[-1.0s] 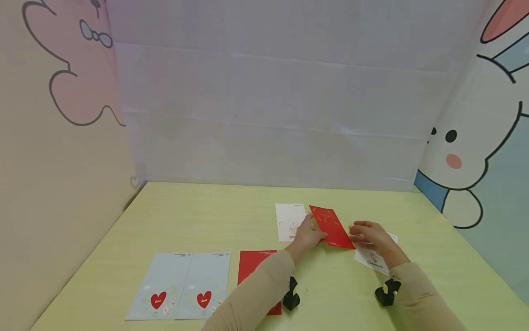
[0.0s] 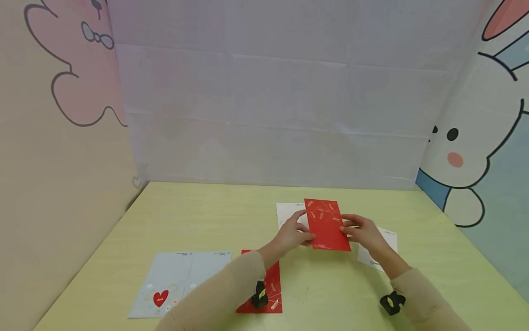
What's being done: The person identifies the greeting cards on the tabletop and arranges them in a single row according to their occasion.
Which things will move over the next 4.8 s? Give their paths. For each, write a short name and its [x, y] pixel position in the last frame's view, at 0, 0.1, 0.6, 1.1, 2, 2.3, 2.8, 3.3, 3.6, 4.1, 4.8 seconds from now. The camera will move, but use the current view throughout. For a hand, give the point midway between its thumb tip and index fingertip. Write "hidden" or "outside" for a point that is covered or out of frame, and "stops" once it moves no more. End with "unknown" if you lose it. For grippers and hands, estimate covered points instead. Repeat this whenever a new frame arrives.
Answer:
red card with gold pattern: [327, 224] [324, 226] [311, 238] [304, 258] [303, 277] [303, 280] [302, 280] [301, 280] [302, 280] [294, 260] [294, 260]
left hand: [310, 223] [307, 224] [291, 239] [282, 252] [282, 274] [282, 274] [282, 273] [283, 273] [282, 273] [282, 251] [306, 225]
right hand: [340, 222] [338, 222] [328, 231] [320, 244] [317, 262] [317, 268] [315, 269] [313, 271] [314, 270] [343, 241] [400, 230]

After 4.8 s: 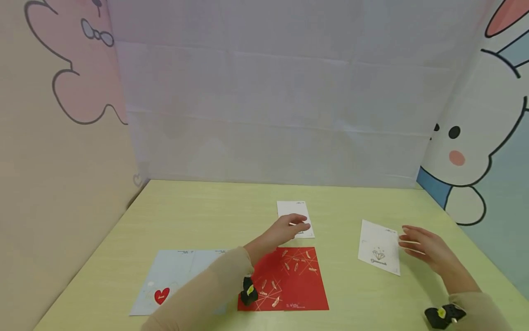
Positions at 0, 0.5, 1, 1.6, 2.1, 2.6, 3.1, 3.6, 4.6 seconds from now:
left hand: [306, 223] [327, 229] [348, 234] [360, 238] [361, 238] [361, 241] [358, 240] [360, 241] [347, 235]
right hand: [401, 229] [414, 235] [412, 237] [410, 238] [403, 239] [398, 239] [395, 238] [389, 239] [378, 237]

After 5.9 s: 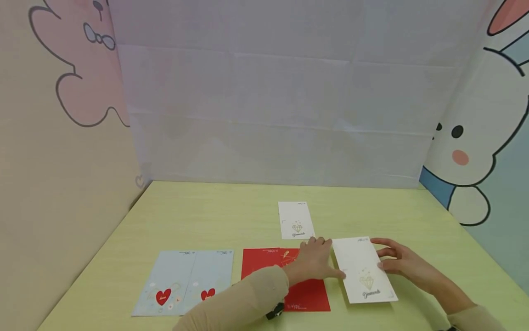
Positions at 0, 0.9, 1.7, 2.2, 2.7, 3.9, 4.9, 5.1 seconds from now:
white card with diamond: [363, 269] [361, 281] [358, 280] stops
left hand: [337, 261] [333, 274] [332, 269] [332, 270] [337, 265] [276, 207] [279, 210] [280, 210]
right hand: [372, 251] [369, 261] [365, 265] [365, 266] [365, 261] [352, 205] [320, 211] [319, 211]

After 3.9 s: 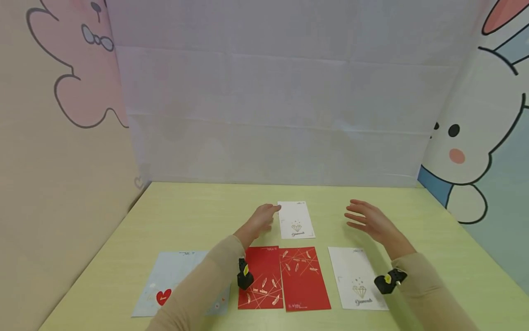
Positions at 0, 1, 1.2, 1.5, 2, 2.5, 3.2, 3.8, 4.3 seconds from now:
white card with diamond: [296, 220] [296, 220] [295, 219] [295, 220] [294, 223] [296, 222] [302, 217] [322, 218] [347, 229]
left hand: [275, 207] [277, 210] [279, 210] [278, 210] [280, 211] [281, 211] [287, 206] [305, 208] [328, 218]
right hand: [350, 204] [319, 210] [317, 210] [317, 211] [312, 213] [311, 216] [314, 214] [335, 214] [358, 219]

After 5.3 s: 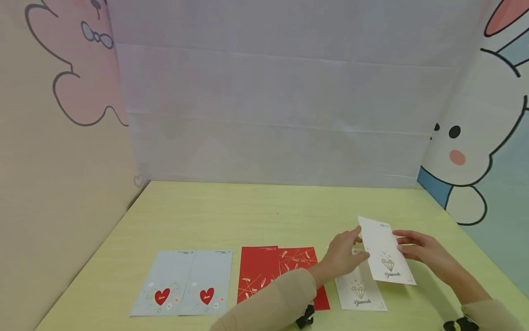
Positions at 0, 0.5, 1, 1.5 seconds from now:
white card with diamond: [385, 251] [396, 265] [399, 273] [398, 278]
left hand: [364, 240] [377, 257] [376, 278] [374, 284]
right hand: [395, 239] [406, 252] [409, 257] [409, 262]

